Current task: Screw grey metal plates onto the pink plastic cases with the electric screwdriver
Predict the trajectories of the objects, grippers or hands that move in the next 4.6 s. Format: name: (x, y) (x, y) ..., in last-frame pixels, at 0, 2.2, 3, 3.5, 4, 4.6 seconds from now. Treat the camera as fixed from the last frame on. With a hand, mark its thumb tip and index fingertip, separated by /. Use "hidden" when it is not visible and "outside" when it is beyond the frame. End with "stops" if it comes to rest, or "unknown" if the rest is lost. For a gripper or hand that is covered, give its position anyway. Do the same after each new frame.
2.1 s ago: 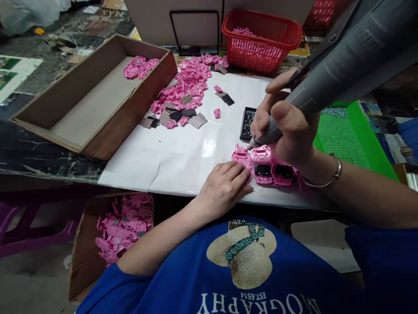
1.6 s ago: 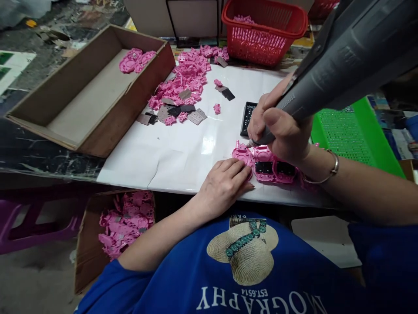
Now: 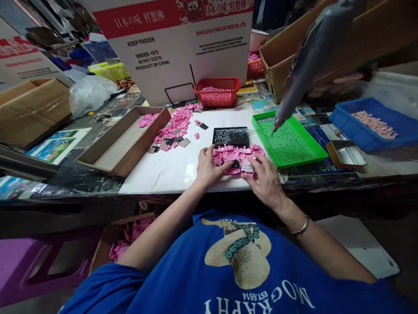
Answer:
bunch of pink cases with plates: (238, 160) (227, 152) (100, 177) (75, 261) (84, 250) hidden
left hand: (231, 162)/(215, 145) (223, 151)/(215, 140) (112, 182)/(105, 173) (86, 259)/(89, 261) unknown
right hand: (241, 176)/(246, 158) (231, 158)/(233, 146) (119, 186)/(120, 173) (86, 277)/(92, 246) (169, 182)/(169, 183) (208, 190)/(205, 169)

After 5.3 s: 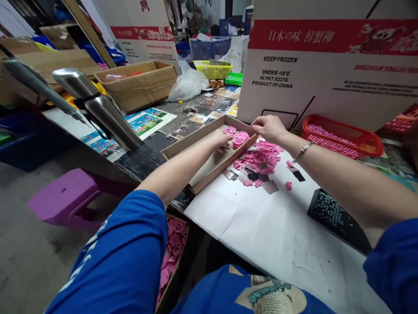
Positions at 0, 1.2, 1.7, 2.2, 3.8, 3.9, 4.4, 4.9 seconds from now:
pink plastic case: hidden (215, 143) (246, 207) (264, 222) (326, 265) stops
pink plastic case: (240, 140) (242, 140) (241, 132) (298, 219) (363, 279) stops
pink plastic case: hidden hidden hidden (247, 149) (240, 143) (239, 143) (245, 130) (293, 237)
pink plastic case: (230, 131) (230, 131) (230, 131) (230, 131) (230, 131) (229, 132) (219, 125) (240, 183)
left hand: (238, 139)/(232, 139) (209, 145)/(205, 151) (232, 202)/(230, 208) (250, 217)/(246, 220) (228, 137)/(225, 131) (228, 137)/(225, 131) (219, 131)/(213, 124) (242, 197)/(238, 173)
right hand: (255, 128)/(251, 129) (243, 133)/(241, 135) (244, 122)/(241, 123) (296, 196)/(296, 200) (242, 134)/(241, 138) (242, 135)/(241, 138) (250, 122)/(247, 123) (285, 208)/(285, 213)

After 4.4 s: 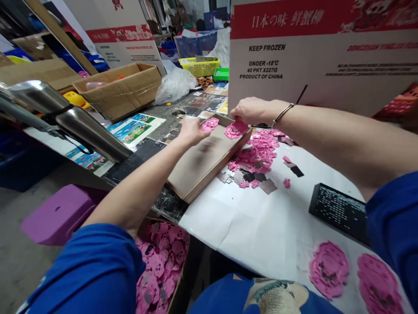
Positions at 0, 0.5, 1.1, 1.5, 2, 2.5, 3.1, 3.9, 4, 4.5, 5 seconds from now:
pink plastic case: (379, 284) (379, 284) (379, 284) (379, 284) (371, 278) (363, 270) (382, 291) stops
pink plastic case: (236, 129) (295, 240) (320, 261) stops
pink plastic case: (210, 126) (236, 190) (245, 228) (267, 232) (284, 245) (296, 250) (292, 255) stops
grey metal plate: hidden hidden hidden hidden hidden hidden hidden (267, 180) (268, 180) (270, 184) (282, 238)
dark metal plate: (297, 171) (297, 171) (297, 171) (297, 171) (297, 171) (297, 171) (298, 171) (299, 171) (297, 170) (294, 169) (308, 194)
left hand: (209, 132)/(203, 125) (237, 205)/(231, 178) (232, 227)/(247, 212) (259, 221)/(282, 219) (290, 279)/(291, 216) (309, 277)/(303, 221) (265, 186)/(263, 182) (270, 182)/(267, 180) (271, 182)/(269, 176) (273, 191)/(272, 184) (287, 242)/(290, 231)
right hand: (242, 120)/(239, 121) (285, 209)/(286, 214) (315, 223)/(307, 223) (412, 294)/(384, 278) outside/(389, 307) outside/(381, 306) (289, 192)/(280, 188) (298, 165)/(301, 165) (294, 169)/(300, 167) (294, 174)/(297, 164) (301, 194)/(307, 193)

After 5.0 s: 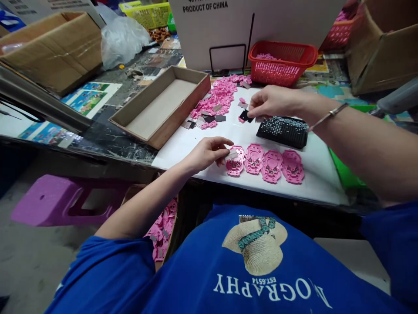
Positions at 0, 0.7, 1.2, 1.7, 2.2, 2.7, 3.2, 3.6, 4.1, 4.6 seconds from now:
grey metal plate: (231, 154) (229, 156) (234, 163) (235, 165) (237, 166) (234, 165) stops
dark metal plate: (246, 115) (255, 163) stops
grey metal plate: hidden hidden (272, 151) (274, 156) (272, 164) (270, 166) stops
dark metal plate: hidden hidden hidden hidden hidden hidden hidden (277, 140) (292, 170) (299, 172)
left hand: (231, 153)/(235, 147) (235, 160)/(230, 150) (237, 158)/(230, 160) (238, 160)/(230, 161) (237, 161)/(229, 162) (207, 125)/(208, 125) (220, 114)/(222, 118) (285, 131)/(276, 139) (287, 166)/(290, 161) (294, 177)/(292, 176)
right hand: (243, 118)/(251, 119) (256, 160)/(261, 161) (261, 150)/(261, 150) (270, 156)/(267, 157) (271, 163)/(270, 161) (271, 158)/(273, 159) (306, 149)/(304, 151) (302, 148)/(303, 140) (297, 166)/(291, 166) unknown

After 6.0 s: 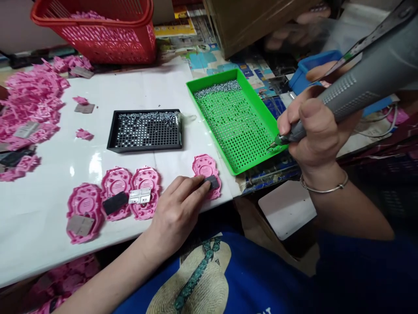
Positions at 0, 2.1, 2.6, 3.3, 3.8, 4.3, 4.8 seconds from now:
grey electric screwdriver: (356, 85) hidden hidden (258, 132) (255, 131) (248, 134) (340, 65)

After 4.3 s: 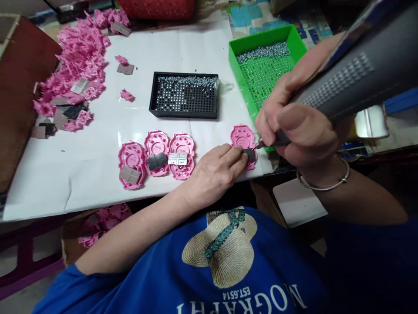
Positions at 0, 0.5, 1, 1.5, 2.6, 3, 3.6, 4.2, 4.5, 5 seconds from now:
dark metal plate: (249, 154) (248, 153) (249, 153) hidden hidden hidden (248, 157) (245, 162) stops
left hand: (241, 164)/(246, 157) (238, 160)/(245, 156) (237, 159)/(246, 154) (266, 154)/(274, 139) (267, 157)/(261, 156) (259, 163)/(259, 161) (256, 169)/(253, 167) (251, 180)/(233, 178) (246, 178)/(235, 181) (248, 182)/(238, 180)

